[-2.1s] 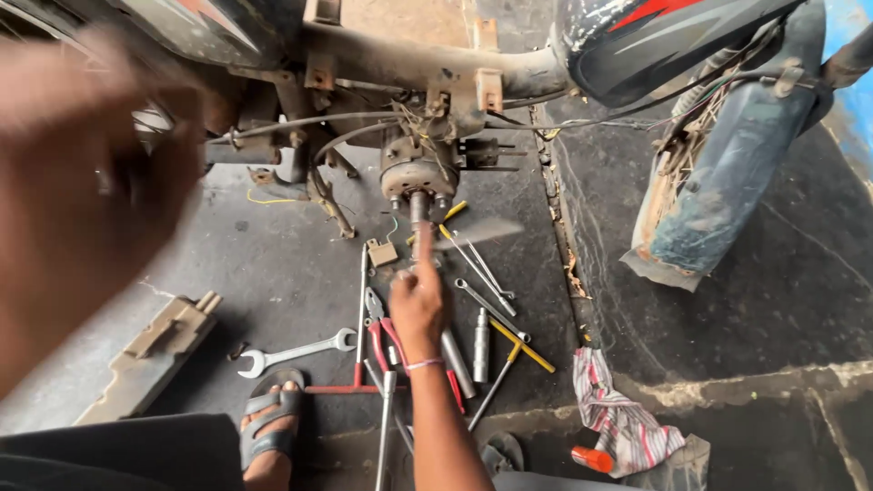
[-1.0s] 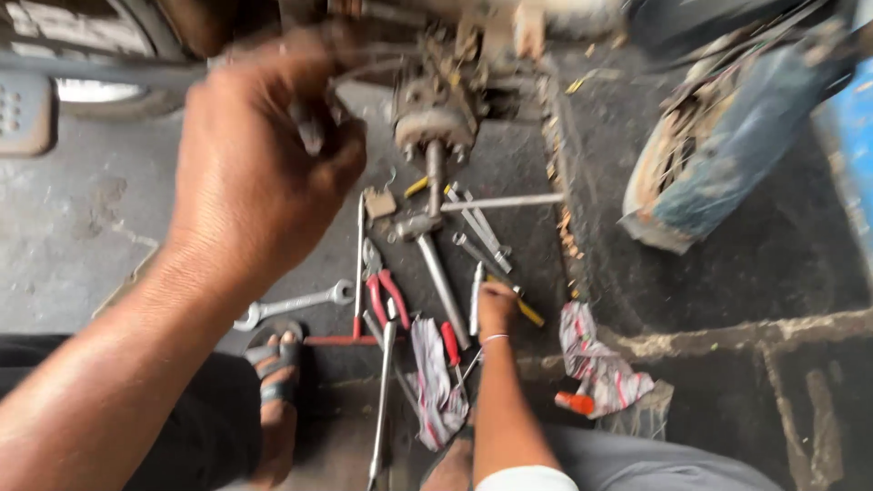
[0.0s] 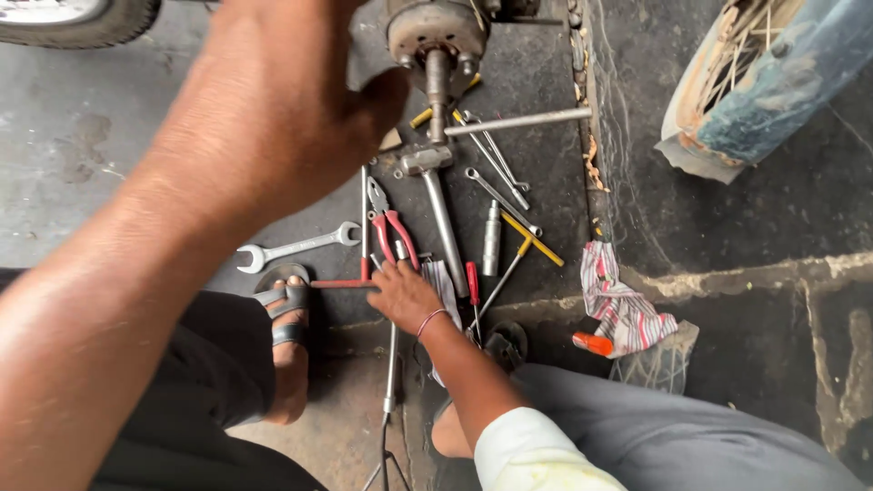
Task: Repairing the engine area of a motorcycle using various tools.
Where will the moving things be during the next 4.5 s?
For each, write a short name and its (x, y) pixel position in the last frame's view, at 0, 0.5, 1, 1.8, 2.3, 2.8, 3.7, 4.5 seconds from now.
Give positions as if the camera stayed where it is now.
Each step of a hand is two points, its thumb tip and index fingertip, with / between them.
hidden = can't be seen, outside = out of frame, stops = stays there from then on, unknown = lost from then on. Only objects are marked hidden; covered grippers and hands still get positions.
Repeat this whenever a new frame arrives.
steel puller screw with rod handle: (491, 125) (491, 125) (491, 125) (491, 125) (491, 125) (491, 125) (491, 125) (462, 58)
long chrome socket wrench: (393, 348) (422, 309) (605, 70) (553, 193) (576, 173) outside (421, 272) (421, 272)
left hand: (390, 83)/outside (345, 81)/(353, 53) (340, 62)/(356, 59) (360, 67)/(341, 38) (338, 62)/(333, 9) (324, 72)/(308, 8) (346, 95)/(334, 51) (357, 94)/(341, 46)
right hand: (380, 292)/(385, 284) (484, 302)/(487, 300) (585, 165)/(593, 182) (511, 233)/(518, 221) (547, 203)/(536, 212) (736, 226)/(695, 237) (426, 245)/(445, 231) (416, 110)/(426, 127)

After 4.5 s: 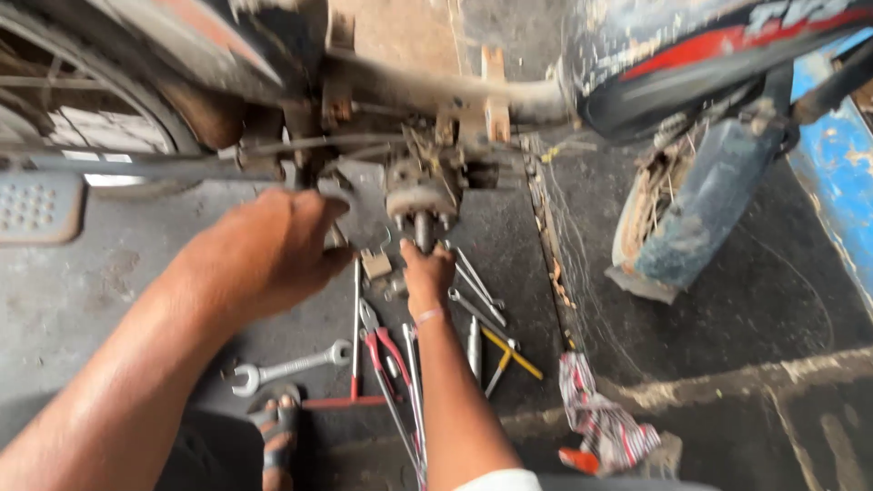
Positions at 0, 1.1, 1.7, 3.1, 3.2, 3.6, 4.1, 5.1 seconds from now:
steel puller screw with rod handle: (424, 243) (441, 249) (416, 263) (372, 289) (391, 277) (371, 290) (376, 289) (398, 292)
left hand: (349, 254)/(338, 216) (315, 195)/(310, 167) (319, 195)/(316, 172) (311, 172)/(291, 107) (308, 170)/(287, 104) (311, 171)/(293, 109) (312, 171)/(294, 112) (305, 174)/(298, 127)
right hand: (400, 241)/(409, 254) (366, 256)/(383, 262) (371, 307)/(385, 294) (341, 321)/(359, 281) (349, 305)/(362, 269) (346, 328)/(360, 291) (359, 323)/(372, 268) (411, 259)/(432, 255)

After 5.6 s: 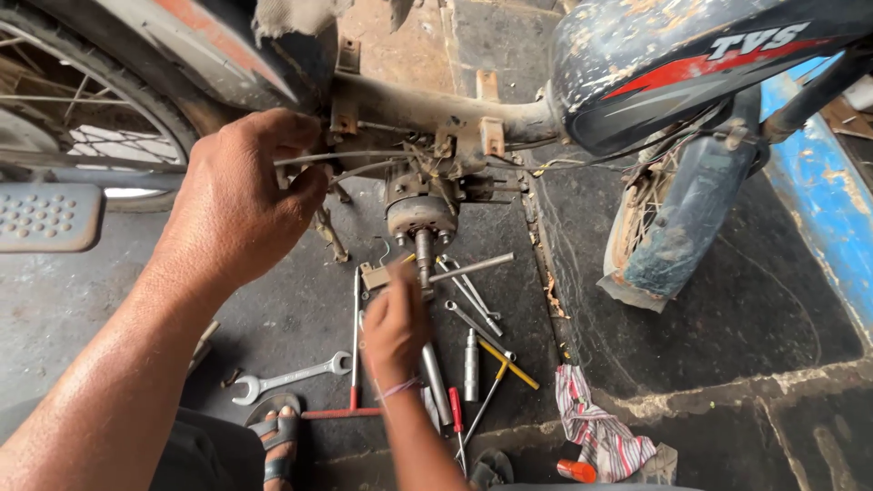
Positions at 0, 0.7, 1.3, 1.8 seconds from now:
steel puller screw with rod handle: (457, 271) (443, 276) (388, 282) (468, 277)
left hand: (313, 171)/(307, 125) (317, 175)/(312, 130) (321, 179)/(317, 145) (298, 175)/(294, 144)
right hand: (406, 291)/(410, 272) (435, 283)/(465, 244) (398, 272)/(373, 274) (487, 270)/(489, 249)

